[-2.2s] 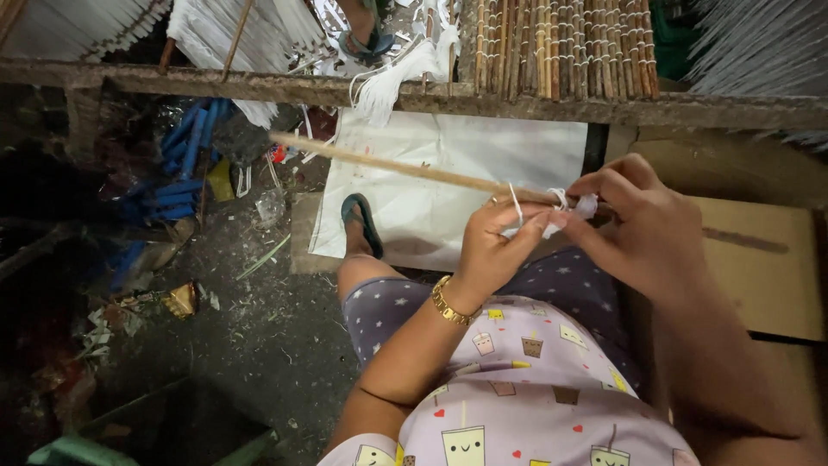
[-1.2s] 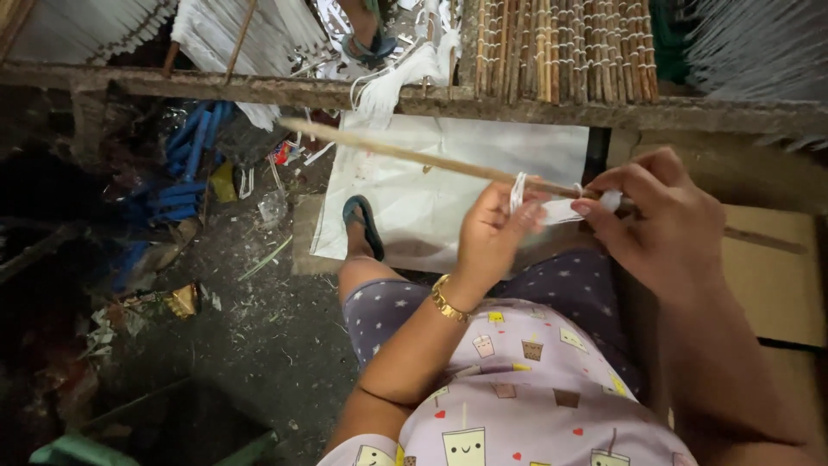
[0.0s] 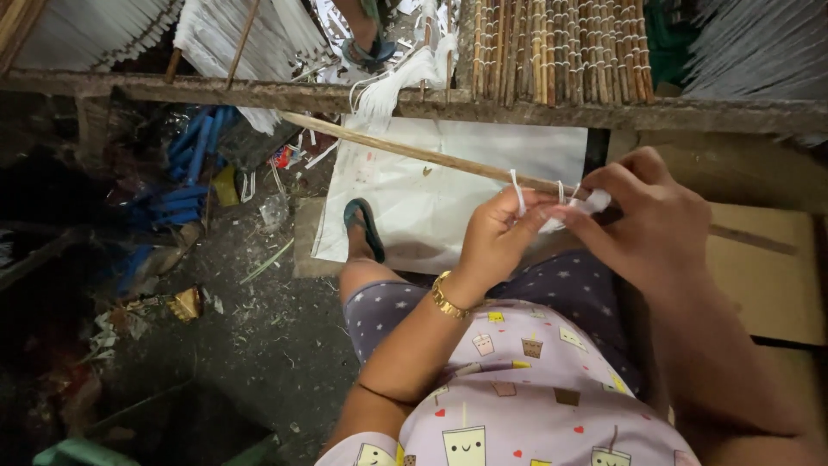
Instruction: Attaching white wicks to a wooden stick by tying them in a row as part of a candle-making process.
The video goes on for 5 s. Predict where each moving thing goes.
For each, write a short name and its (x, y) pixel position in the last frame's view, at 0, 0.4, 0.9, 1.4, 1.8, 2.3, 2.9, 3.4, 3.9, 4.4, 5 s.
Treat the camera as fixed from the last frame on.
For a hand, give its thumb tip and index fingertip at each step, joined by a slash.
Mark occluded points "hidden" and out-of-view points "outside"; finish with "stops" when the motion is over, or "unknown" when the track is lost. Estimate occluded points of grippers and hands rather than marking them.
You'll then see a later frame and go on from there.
light wooden stick: (541, 185) (554, 178) (561, 171) (563, 168) (571, 173) (561, 165) (547, 137) (575, 120) (595, 107) (552, 143) (546, 159)
bundle of white wicks: (578, 211) (576, 213) (592, 196) (598, 203) (596, 202) (589, 209) (623, 193) (642, 181) (656, 173) (632, 211) (616, 198)
left hand: (547, 207)/(558, 207) (556, 209)/(568, 205) (497, 180)/(507, 176) (505, 178)/(501, 179) (478, 168)/(496, 158) (503, 165)/(511, 196) (400, 140)/(409, 130) (426, 165)/(446, 187) (531, 147)/(532, 141) (498, 147)/(503, 131) (604, 202)/(601, 182)
right hand: (556, 204)/(585, 187) (573, 185)/(595, 170) (640, 185)/(619, 150) (633, 180)/(624, 160) (615, 187)/(627, 168) (598, 173)/(601, 164) (652, 162)/(660, 155) unknown

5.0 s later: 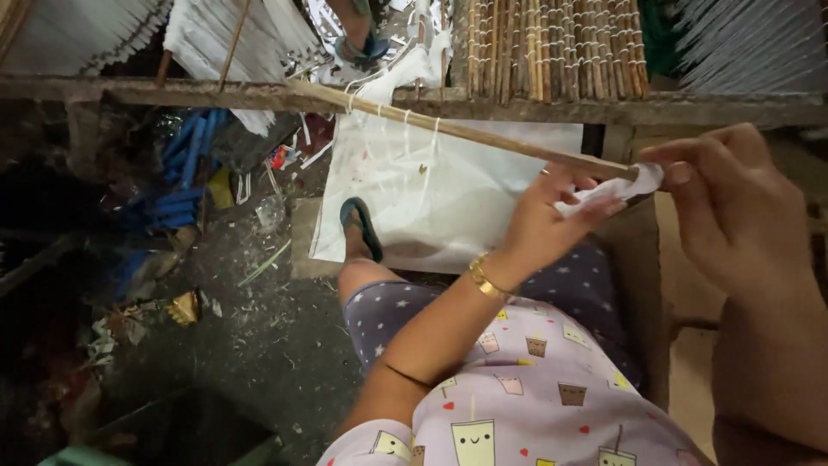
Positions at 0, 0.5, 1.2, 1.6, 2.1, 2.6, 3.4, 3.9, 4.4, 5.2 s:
light wooden stick: (543, 153) (555, 160) (542, 147) (536, 146) (544, 149) (548, 150) (534, 133) (566, 80) (529, 85) (440, 97)
bundle of white wicks: (615, 190) (612, 194) (606, 208) (618, 196) (611, 208) (609, 202) (595, 203) (655, 177) (641, 181) (605, 192)
left hand: (602, 195)/(599, 175) (593, 190)/(586, 190) (574, 179)/(576, 168) (591, 187)/(598, 181) (560, 176)/(566, 174) (535, 171)/(529, 162) (462, 141)/(475, 149) (461, 155)/(477, 184) (542, 155)/(546, 118) (591, 179)/(599, 176)
right hand: (675, 168)/(648, 153) (632, 176)/(630, 160) (628, 172)/(635, 161) (639, 166)/(628, 156) (651, 187)/(631, 150) (637, 172)/(638, 154) (626, 163)/(631, 148) (703, 104)/(704, 110) unknown

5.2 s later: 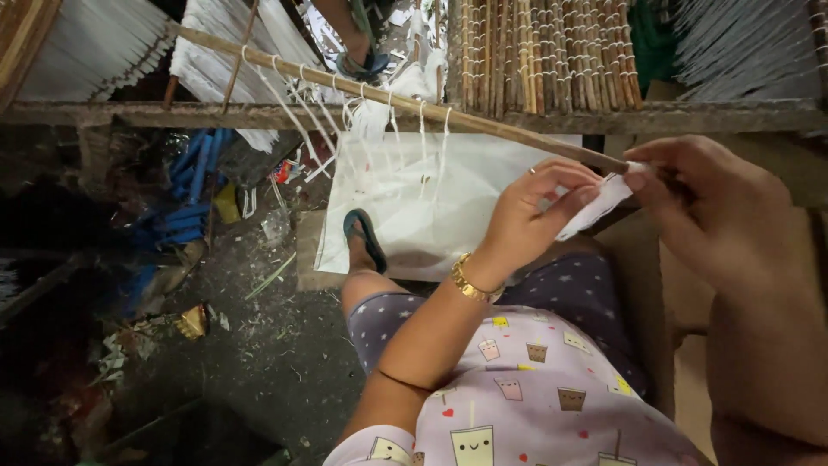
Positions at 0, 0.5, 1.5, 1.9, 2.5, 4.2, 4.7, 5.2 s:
light wooden stick: (433, 113) (438, 115) (427, 102) (440, 107) (455, 124) (481, 80) (486, 85) (412, 84)
bundle of white wicks: (600, 202) (607, 201) (612, 197) (593, 203) (612, 215) (637, 208) (650, 172) (626, 185)
left hand: (585, 190)/(593, 186) (584, 187)/(592, 179) (589, 187)/(606, 182) (549, 166)/(562, 166) (542, 179)/(530, 178) (487, 154)/(503, 172) (578, 182)/(596, 162) (619, 187)/(617, 183)
right hand: (639, 175)/(637, 158) (646, 173)/(634, 160) (652, 173)/(634, 154) (628, 172)/(635, 155) (681, 184)/(649, 145) (682, 135)/(686, 128) (689, 151)/(670, 125) (670, 161)/(652, 148)

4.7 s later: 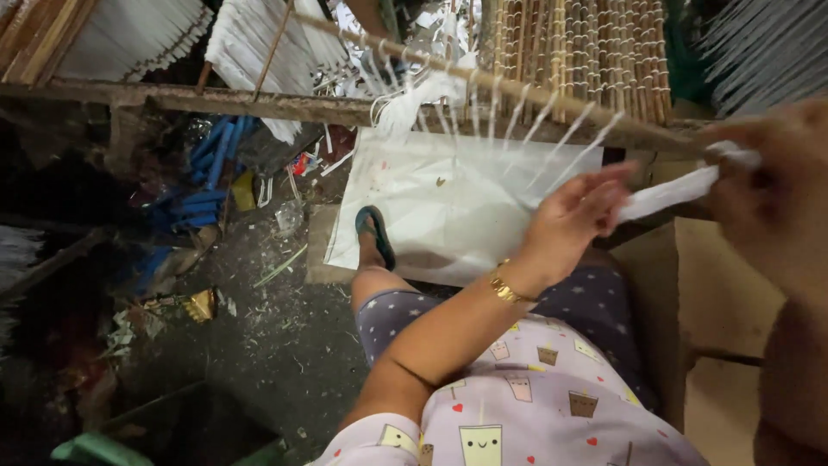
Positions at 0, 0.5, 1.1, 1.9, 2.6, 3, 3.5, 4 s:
light wooden stick: (517, 91) (446, 85) (459, 101) (277, 184) (400, 115) (379, 129) (378, 113) (408, 109)
bundle of white wicks: (677, 189) (652, 200) (638, 212) (622, 111) stops
left hand: (602, 194)/(621, 175) (645, 201)/(644, 197) (605, 179)/(624, 164) (421, 205)/(439, 195) (572, 200)/(577, 192) (526, 184)/(536, 189) (568, 196)/(566, 188) (567, 182)/(575, 183)
right hand: (719, 170)/(702, 143) (701, 178)/(683, 164) (699, 197)/(669, 170) (665, 83)/(669, 73) (603, 189)/(624, 162) (617, 193)/(626, 177) (633, 181)/(625, 175) (626, 186)/(641, 170)

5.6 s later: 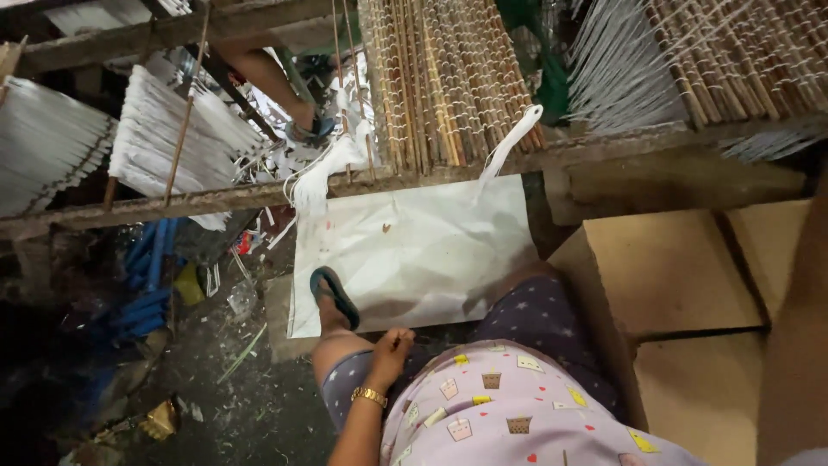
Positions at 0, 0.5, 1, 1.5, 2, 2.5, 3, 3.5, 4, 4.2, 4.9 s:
bundle of white wicks: (510, 140) (510, 140) (510, 140) (510, 140) (508, 141) (444, 282) (407, 288) (415, 292) (430, 293) (428, 301) (372, 255)
thin brown wooden stick: hidden hidden hidden hidden hidden hidden (429, 98) (604, 61) (644, 65) (629, 70) (650, 117)
left hand: (411, 333)/(410, 342) (407, 332)/(404, 342) (406, 335)/(407, 342) (405, 337)/(406, 342) (406, 324)/(408, 325) (457, 283)/(456, 266) (415, 285)/(418, 284) (421, 287)/(415, 294) (431, 289)/(430, 294) (430, 290)/(422, 292) (366, 247)/(367, 251)

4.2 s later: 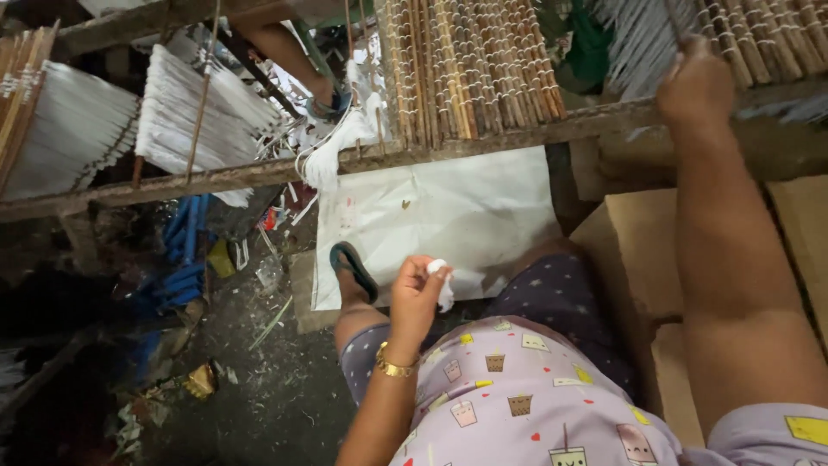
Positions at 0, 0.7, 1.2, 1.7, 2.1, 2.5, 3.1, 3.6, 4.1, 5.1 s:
bundle of white wicks: (441, 278) (385, 230) (354, 212) (360, 204) (476, 235) (512, 239) (484, 252) (482, 244) (485, 232) (521, 225)
thin brown wooden stick: (674, 23) (694, 76) (505, 222) (537, 214) (443, 220) (594, 224) (440, 239) (441, 235) (401, 223) (460, 207)
left hand: (444, 267)/(436, 270) (376, 224)/(378, 227) (333, 210)/(334, 203) (351, 215)/(343, 200) (416, 217)/(425, 205) (430, 234)/(442, 229) (439, 237)/(458, 236) (436, 233)/(454, 231) (440, 218)/(456, 215) (495, 232)/(502, 224)
right hand: (683, 57)/(687, 42) (739, 171)/(730, 132) (667, 235)/(658, 216) (712, 229)/(699, 216) (547, 235)/(546, 225) (517, 245)/(523, 227) (676, 127)/(650, 126) (717, 82)/(707, 61) (599, 164)/(576, 150) (519, 215)/(532, 205)

